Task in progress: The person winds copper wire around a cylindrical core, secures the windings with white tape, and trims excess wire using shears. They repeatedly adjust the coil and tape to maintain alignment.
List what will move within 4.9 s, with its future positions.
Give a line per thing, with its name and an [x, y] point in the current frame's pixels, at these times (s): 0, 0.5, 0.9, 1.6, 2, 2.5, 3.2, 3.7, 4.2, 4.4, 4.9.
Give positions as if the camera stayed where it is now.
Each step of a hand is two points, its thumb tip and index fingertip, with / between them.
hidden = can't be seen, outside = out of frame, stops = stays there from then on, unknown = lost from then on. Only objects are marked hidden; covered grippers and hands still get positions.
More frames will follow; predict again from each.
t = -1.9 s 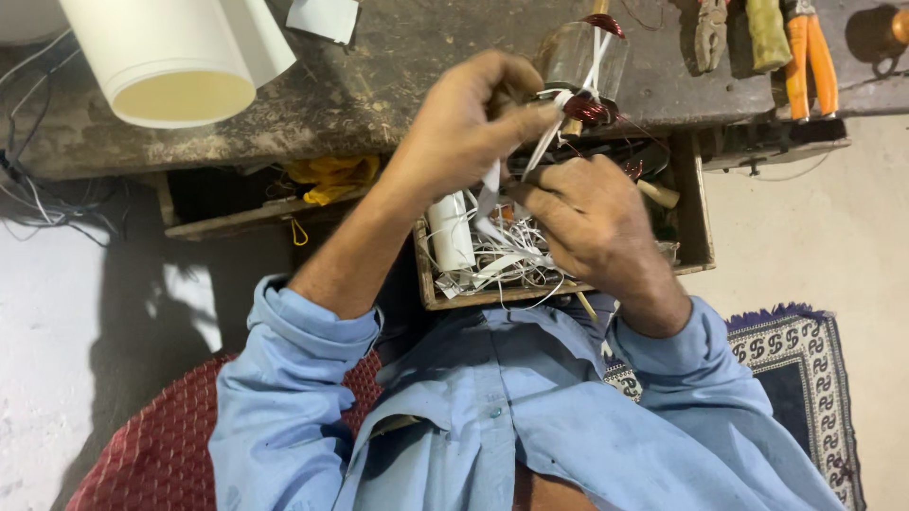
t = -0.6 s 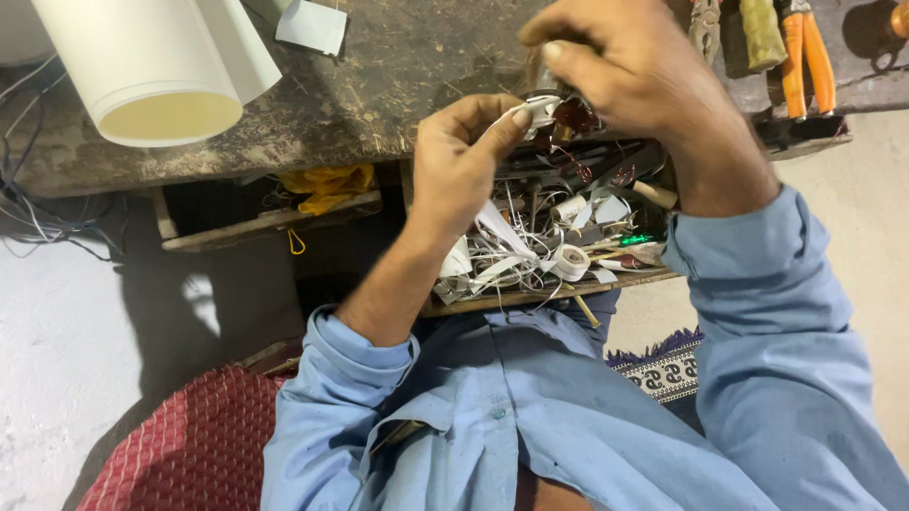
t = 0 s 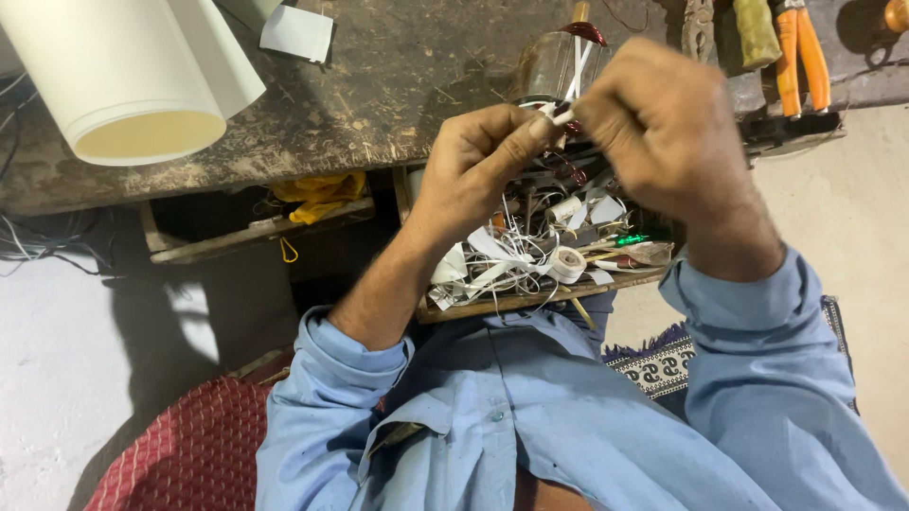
white cloth tape strip: [560, 118] [524, 130] [533, 106] [534, 112] [539, 119] [557, 121] [542, 136] [548, 132] [531, 137] [533, 140] [526, 114]
left hand: [534, 128]/[552, 134] [484, 177]/[491, 194] [470, 121]/[496, 161] [456, 163]/[486, 191] [493, 164]/[505, 184] [552, 126]/[543, 101] [532, 108]/[533, 91] [543, 100]/[538, 85] [531, 149]/[536, 129] [513, 163]/[534, 146] [509, 114]/[540, 81]
right hand: [582, 93]/[601, 109] [599, 43]/[570, 72] [565, 11]/[568, 62] outside/[597, 32] outside/[573, 35] [586, 80]/[586, 102] [530, 172]/[590, 85] [573, 144]/[588, 78] [554, 125]/[547, 110] [551, 138]/[547, 121] [548, 112]/[556, 98]

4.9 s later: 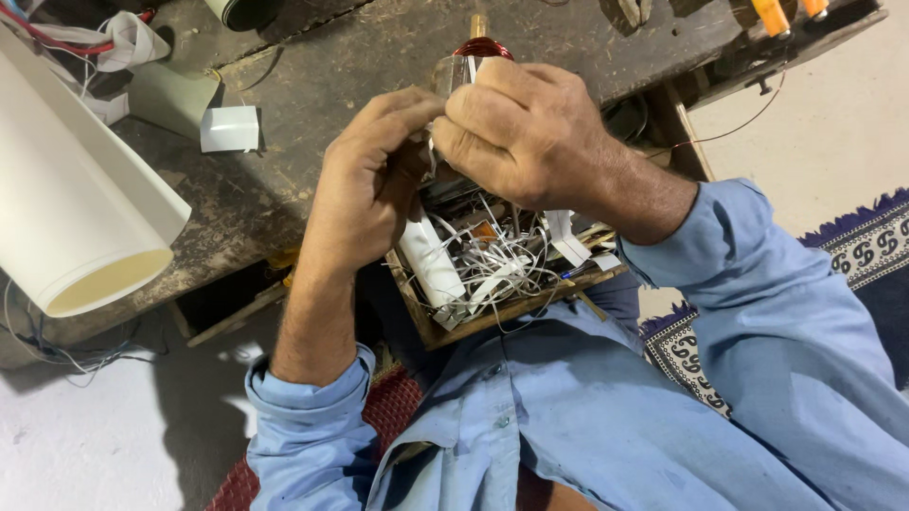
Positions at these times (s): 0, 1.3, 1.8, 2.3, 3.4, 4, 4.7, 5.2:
white cloth tape strip: [433, 149] [490, 158] [449, 130] [455, 130] [439, 165] [453, 161] [447, 157] [439, 161]
large brass-handled shears: hidden hidden hidden hidden hidden hidden [616, 185] [704, 183]
left hand: [422, 151]/[437, 112] [401, 163]/[421, 179] [400, 182]/[422, 199] [385, 166]/[408, 184] [446, 180]/[416, 130] [471, 194]/[440, 146] [453, 177]/[449, 155] [455, 175]/[446, 154]
right hand: [455, 141]/[452, 128] [467, 74]/[475, 88] outside/[509, 41] outside/[504, 44] [650, 221]/[644, 213] [659, 196]/[628, 180] [662, 179]/[641, 166] [781, 198]/[775, 167]

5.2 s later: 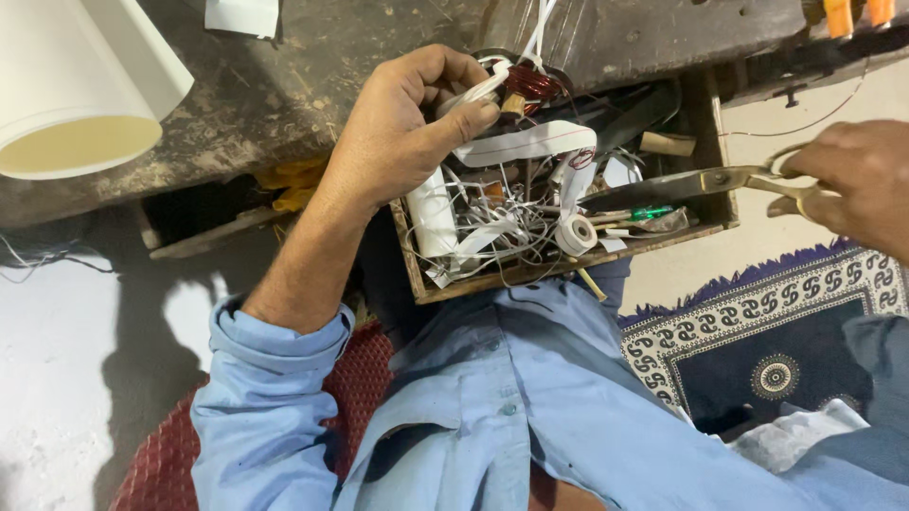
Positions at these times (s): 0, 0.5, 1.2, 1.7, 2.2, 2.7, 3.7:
white cloth tape strip: [477, 92] [484, 86] [474, 76] [489, 73] [481, 82] [483, 82] [443, 47]
large brass-handled shears: [717, 180] [680, 247] [547, 266] [499, 213] [473, 193] [479, 195] [490, 209]
left hand: [494, 110]/[485, 87] [482, 99]/[478, 93] [490, 79]/[468, 81] [479, 66]/[463, 101] [471, 72]/[460, 107] [470, 71]/[466, 105] [423, 39]/[431, 81]
right hand: [788, 207]/[790, 176] [719, 307]/[709, 254] [602, 324]/[557, 313] [554, 285]/[499, 284] [503, 270]/[466, 273] [518, 266]/[475, 277] [509, 271]/[490, 278]

